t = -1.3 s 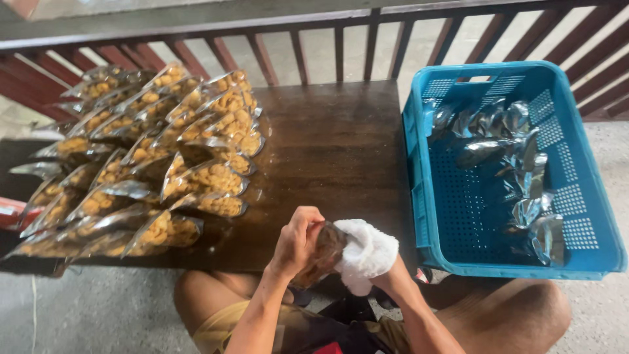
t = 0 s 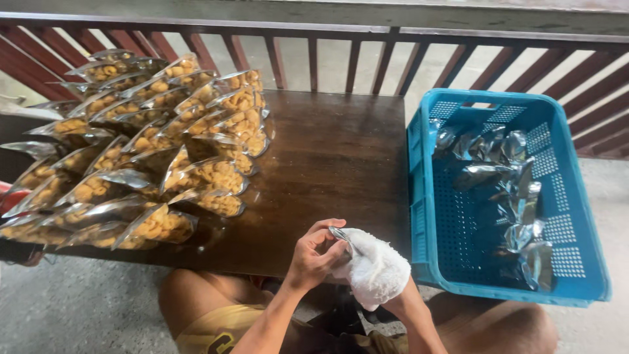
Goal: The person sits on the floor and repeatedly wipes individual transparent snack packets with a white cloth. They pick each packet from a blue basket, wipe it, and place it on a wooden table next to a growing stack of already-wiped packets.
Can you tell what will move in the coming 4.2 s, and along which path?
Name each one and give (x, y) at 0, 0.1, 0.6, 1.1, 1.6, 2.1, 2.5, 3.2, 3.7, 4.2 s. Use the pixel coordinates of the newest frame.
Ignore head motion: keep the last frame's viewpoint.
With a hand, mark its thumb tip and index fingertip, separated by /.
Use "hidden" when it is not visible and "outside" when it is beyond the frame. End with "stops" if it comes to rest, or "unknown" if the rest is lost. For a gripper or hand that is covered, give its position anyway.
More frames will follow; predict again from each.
white cloth: (376, 268) (375, 269) (377, 273) (377, 272) (378, 270) (362, 258) (303, 248) (246, 245) (426, 257) outside
clear and foil snack packet: (339, 248) (339, 248) (339, 251) (340, 251) (337, 248) (289, 257) (240, 242) (197, 232) (198, 216) (198, 216)
left hand: (343, 245)/(342, 246) (342, 245)/(341, 245) (342, 250)/(340, 247) (342, 250)/(343, 244) (338, 249)/(343, 249) (329, 258)/(331, 250) (253, 246)/(251, 237) (237, 238)/(200, 241) (248, 229)/(242, 229) (523, 228)/(541, 224)
right hand: (355, 273)/(354, 255) (358, 277)/(358, 262) (357, 286)/(355, 267) (361, 283)/(362, 263) (361, 279)/(362, 259) (345, 261)/(343, 246) (279, 253)/(280, 245) (236, 250)/(236, 228) (439, 219)/(444, 193) outside

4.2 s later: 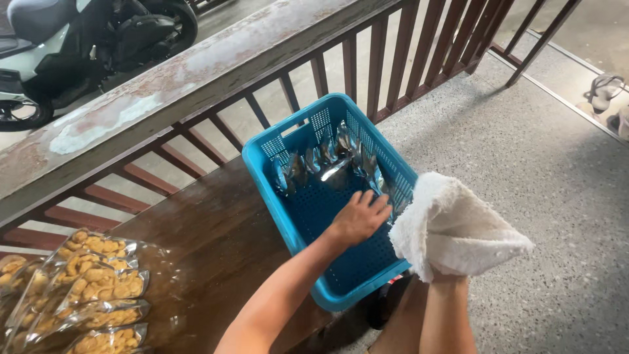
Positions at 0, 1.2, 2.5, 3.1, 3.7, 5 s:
white cloth: (454, 228) (235, 323) (267, 312) (274, 312) (272, 305) (277, 320)
clear and foil snack packet: (381, 194) outside outside outside (207, 342) (211, 349)
left hand: (378, 218)/(388, 207) outside/(170, 347) outside/(205, 340) (221, 329)/(223, 322) (202, 327)/(193, 324) (234, 334)/(231, 333)
right hand: (422, 210)/(425, 189) (208, 345)/(205, 312) (257, 342)/(251, 324) (270, 316)/(265, 304) (273, 309)/(268, 301) (283, 323)/(281, 314)

